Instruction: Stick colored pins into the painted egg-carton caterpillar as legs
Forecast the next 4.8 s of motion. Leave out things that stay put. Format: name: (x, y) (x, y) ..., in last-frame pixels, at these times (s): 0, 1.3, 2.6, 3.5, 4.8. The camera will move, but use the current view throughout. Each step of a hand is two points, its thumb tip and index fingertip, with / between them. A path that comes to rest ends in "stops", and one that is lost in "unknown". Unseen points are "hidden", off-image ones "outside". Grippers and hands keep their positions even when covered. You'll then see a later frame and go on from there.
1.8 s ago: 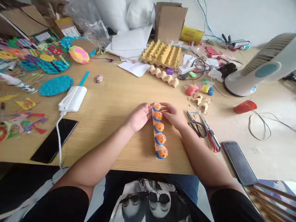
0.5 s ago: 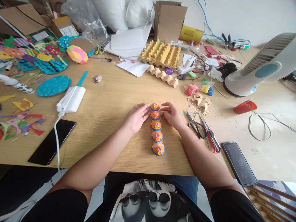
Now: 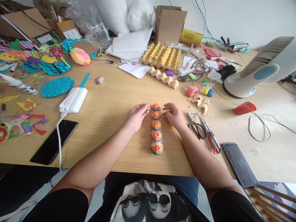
left hand: (149, 105)/(147, 106) (148, 107)/(149, 106) (157, 117)/(159, 114) (161, 124)/(164, 119) (160, 124)/(165, 119)
right hand: (167, 113)/(164, 107) (172, 104)/(169, 111) (165, 115)/(166, 121) (168, 117)/(169, 124) (199, 116)/(197, 118)

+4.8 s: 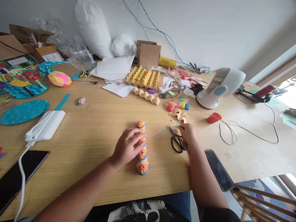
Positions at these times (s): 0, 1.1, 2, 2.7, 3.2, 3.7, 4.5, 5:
left hand: (143, 141)/(147, 135) (130, 128)/(131, 124) stops
right hand: (179, 127)/(178, 130) (178, 125)/(181, 131) (179, 121)/(179, 125) (188, 102)/(189, 103) (187, 101)/(189, 101) (190, 101)/(191, 101) (165, 94)/(163, 93) (148, 92)/(149, 91)

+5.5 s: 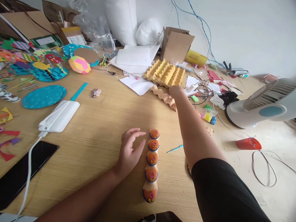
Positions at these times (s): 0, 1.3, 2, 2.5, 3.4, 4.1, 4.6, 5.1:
purple clay packet: hidden (191, 93) (186, 108) (187, 138) (166, 160) (164, 162) (165, 157) (159, 149)
left hand: (142, 140)/(144, 134) (142, 140)/(144, 135) (144, 142)/(145, 137) (143, 143)/(146, 140) (157, 164)/(155, 161) (159, 166)/(158, 161) (155, 166)/(155, 162) (153, 157)/(153, 153)
right hand: (169, 95)/(170, 94) (191, 98)/(193, 92) (190, 109)/(186, 107) (190, 135)/(186, 135) (168, 167)/(166, 159) (170, 169)/(165, 164) (260, 144)/(280, 140) (239, 143)/(250, 141)

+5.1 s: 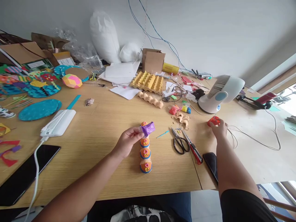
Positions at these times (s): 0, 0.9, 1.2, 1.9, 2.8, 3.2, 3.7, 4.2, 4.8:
purple clay packet: (148, 129) (147, 128) (147, 128) (147, 128) (149, 133) (149, 134) (149, 136) (151, 133) (152, 133)
small red plastic cup: (214, 121) (170, 118) stops
left hand: (143, 134)/(144, 133) (142, 133)/(142, 132) (142, 133)/(142, 132) (142, 133)/(142, 131) (149, 141)/(149, 145) (149, 143)/(149, 144) (150, 145)/(150, 147) (151, 141)/(150, 144) (150, 141)/(149, 143)
right hand: (209, 123)/(217, 121) (168, 122)/(174, 117) (170, 122)/(176, 116) (176, 114)/(176, 110) (150, 144)/(153, 149) (148, 144)/(153, 149) (151, 145)/(155, 151) (152, 142)/(154, 147) (153, 142)/(154, 148)

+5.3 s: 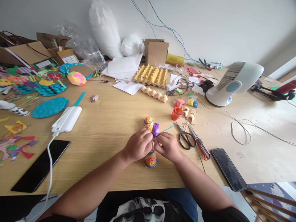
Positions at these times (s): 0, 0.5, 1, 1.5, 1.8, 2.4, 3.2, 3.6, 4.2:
purple clay packet: (155, 129) (156, 130) (157, 134) (158, 134) (157, 134) (155, 134) (157, 135) (158, 132) (156, 143)
left hand: (151, 139)/(150, 144) (150, 137)/(149, 143) (148, 134)/(149, 138) (150, 133)/(148, 132) (151, 134)/(154, 130) (151, 133)/(153, 131) (149, 131)/(149, 132) (145, 127)/(147, 127) (153, 137)/(149, 143)
right hand: (156, 140)/(159, 147) (156, 140)/(161, 147) (151, 144)/(154, 125) (155, 137)/(154, 129) (155, 136)/(153, 127) (154, 136)/(151, 127) (153, 137)/(153, 126) (151, 137)/(154, 127) (155, 137)/(152, 140)

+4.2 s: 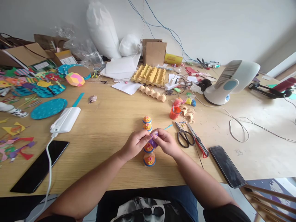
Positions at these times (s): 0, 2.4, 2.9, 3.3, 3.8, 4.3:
purple clay packet: (154, 141) (186, 133) stops
left hand: (152, 135)/(147, 142) (142, 124)/(145, 128) (142, 124)/(145, 127) (141, 124)/(145, 127) (141, 124)/(145, 127) (140, 123)/(144, 123)
right hand: (153, 136)/(151, 139) (174, 100)/(184, 100) (180, 95)/(181, 97) (182, 96)/(182, 97) (179, 99)/(180, 100) (180, 97)/(180, 99)

